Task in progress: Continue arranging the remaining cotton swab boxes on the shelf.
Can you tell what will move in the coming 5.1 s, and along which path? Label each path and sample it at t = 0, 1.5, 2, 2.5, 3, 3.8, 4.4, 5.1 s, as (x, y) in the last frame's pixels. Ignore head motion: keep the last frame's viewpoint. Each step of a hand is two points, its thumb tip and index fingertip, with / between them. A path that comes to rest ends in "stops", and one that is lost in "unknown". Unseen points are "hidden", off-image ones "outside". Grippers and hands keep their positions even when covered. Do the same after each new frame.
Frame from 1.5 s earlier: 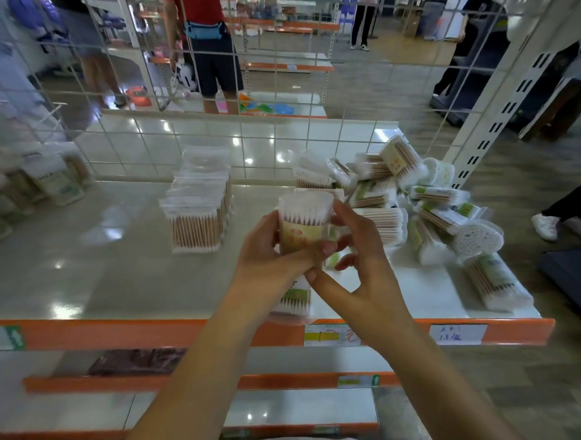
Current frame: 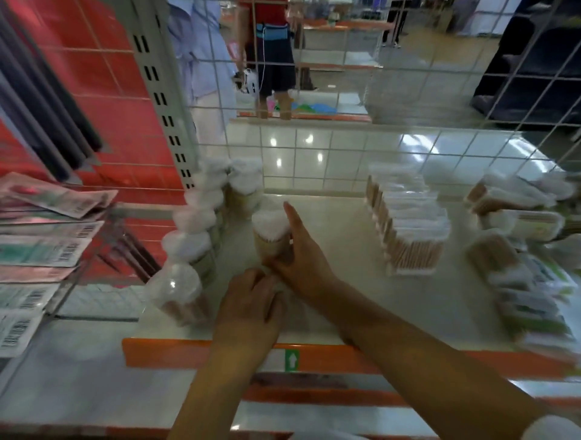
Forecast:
clear cotton swab tub with yellow label: (272, 234) (245, 208) stops
clear cotton swab tub with yellow label: (497, 260) (497, 260) (497, 260) (497, 260) (517, 254) outside (566, 270) outside
left hand: (280, 293)/(278, 286) (293, 265)/(289, 245) (411, 269)/(400, 254) (513, 269)/(496, 254) (527, 256)/(490, 234) outside outside outside
right hand: (262, 258)/(285, 198) (301, 248)/(303, 223) (448, 262)/(440, 262) (550, 266)/(536, 265) (552, 255)/(539, 258) (569, 272)/(551, 268) (567, 268)/(548, 264) outside

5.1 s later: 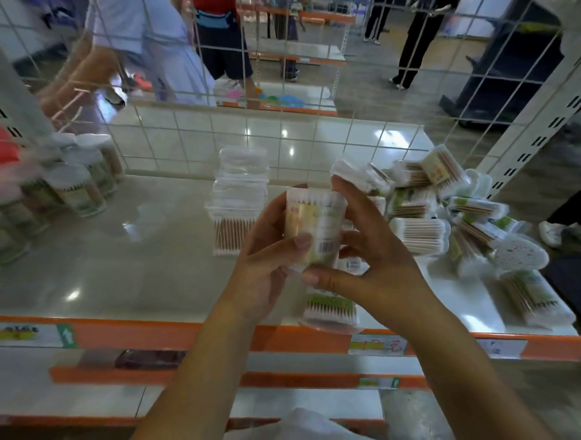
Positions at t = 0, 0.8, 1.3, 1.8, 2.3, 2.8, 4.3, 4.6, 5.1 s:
clear cotton swab tub with yellow label: (314, 229) (149, 178) (69, 186) (66, 211) (59, 205) stops
left hand: (318, 245)/(317, 193) (143, 226)/(157, 178) (69, 275)/(91, 258) (46, 285)/(73, 283) (52, 279)/(73, 274) (53, 282)/(70, 278) (185, 243)/(193, 234) (252, 255)/(255, 248) (347, 266)/(340, 254)
right hand: (298, 290)/(332, 172) (121, 213)/(147, 138) (60, 214)/(63, 163) (47, 235)/(70, 194) (47, 225)/(67, 191) (50, 225)/(66, 187) (202, 224)/(203, 208) (274, 234)/(270, 222) (385, 241)/(375, 233)

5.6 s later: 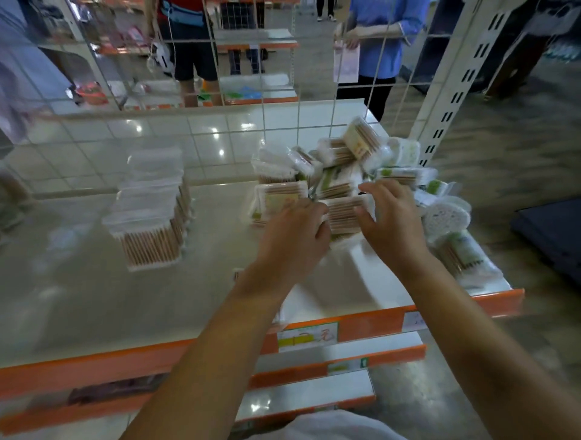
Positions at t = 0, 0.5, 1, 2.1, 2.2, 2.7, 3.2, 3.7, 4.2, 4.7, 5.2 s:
clear cotton swab tub with yellow label: (347, 215) (342, 217) (317, 225) (268, 244) (266, 244) (249, 244) (265, 241) (244, 247) (129, 249) outside outside
left hand: (324, 217)/(324, 209) (303, 230)/(307, 221) (290, 227)/(294, 205) (286, 279)/(279, 228) (287, 278)/(280, 229) (236, 257)/(237, 234) (262, 261)/(253, 230) (267, 275)/(233, 224) (170, 281)/(147, 225) (2, 296)/outside outside
right hand: (360, 206)/(362, 187) (347, 217)/(361, 201) (321, 218)/(328, 191) (262, 232)/(284, 201) (271, 225)/(281, 213) (268, 228)/(256, 213) (271, 228)/(263, 211) (269, 233)/(279, 180) (138, 252)/(165, 185) outside outside

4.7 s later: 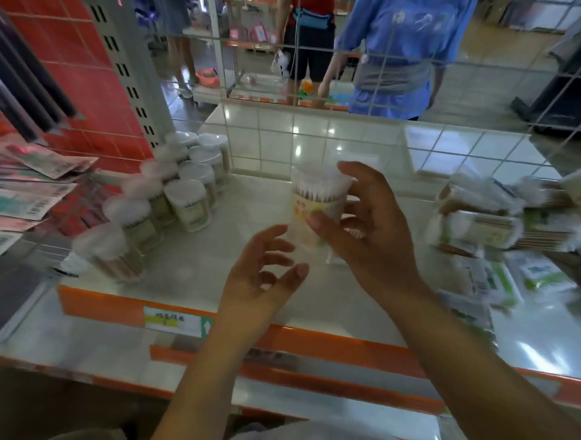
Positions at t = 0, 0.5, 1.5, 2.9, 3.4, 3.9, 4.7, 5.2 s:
clear cotton swab tub with yellow label: (317, 207) (198, 229) (185, 225) (175, 229) stops
flat cotton swab bag with green label: (470, 318) (470, 318) (470, 318) (470, 318) (470, 318) (457, 330) (494, 307) (516, 308)
left hand: (311, 268)/(291, 230) (177, 279)/(185, 268) (165, 275)/(168, 263) (436, 288)/(418, 271) (460, 309)/(437, 301) (457, 328)/(439, 306) (505, 334)/(486, 290) (513, 336)/(501, 298)
right hand: (305, 214)/(337, 161) (175, 243)/(196, 206) (162, 237)/(185, 205) (456, 281)/(443, 253) (506, 323)/(484, 307) (459, 311)/(436, 268) (503, 289)/(494, 253) (529, 290)/(530, 248)

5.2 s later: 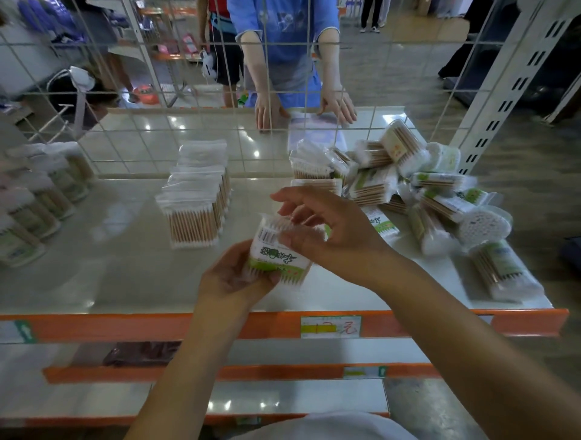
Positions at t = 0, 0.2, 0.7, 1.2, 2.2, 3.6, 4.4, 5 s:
flat cotton swab bag with green label: (281, 253) (281, 255) (275, 208) (296, 217) (295, 205) (187, 233) stops
left hand: (280, 279)/(273, 247) (290, 276)/(277, 250) (278, 232)/(262, 211) (273, 221)/(265, 202) (300, 229)/(291, 209) (166, 272)/(172, 275) (200, 247)/(208, 236) (294, 254)/(306, 228)
right hand: (276, 234)/(266, 196) (267, 256)/(246, 211) (288, 198)/(298, 189) (314, 219)/(324, 190) (285, 213)/(292, 201) (205, 227)/(205, 210) (221, 226)/(233, 203) (316, 227)/(315, 217)

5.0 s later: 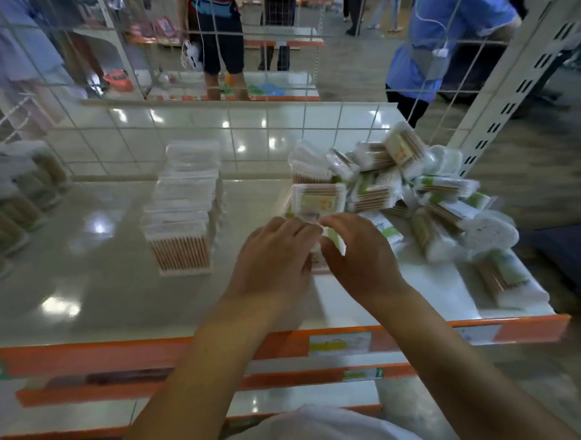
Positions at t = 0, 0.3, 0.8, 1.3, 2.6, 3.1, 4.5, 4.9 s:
clear cotton swab tub with yellow label: (319, 200) (319, 200) (332, 197) (321, 193) (280, 229) (98, 261) outside outside
left hand: (300, 267)/(312, 239) (322, 218)/(328, 180) (320, 218)/(327, 186) (339, 204)/(317, 172) (275, 260)/(269, 217) (70, 280)/(38, 251) outside outside
right hand: (323, 238)/(320, 226) (355, 213)/(348, 205) (353, 222)/(348, 211) (351, 224)/(356, 192) (280, 262)/(300, 203) (122, 274)/(76, 242) outside outside

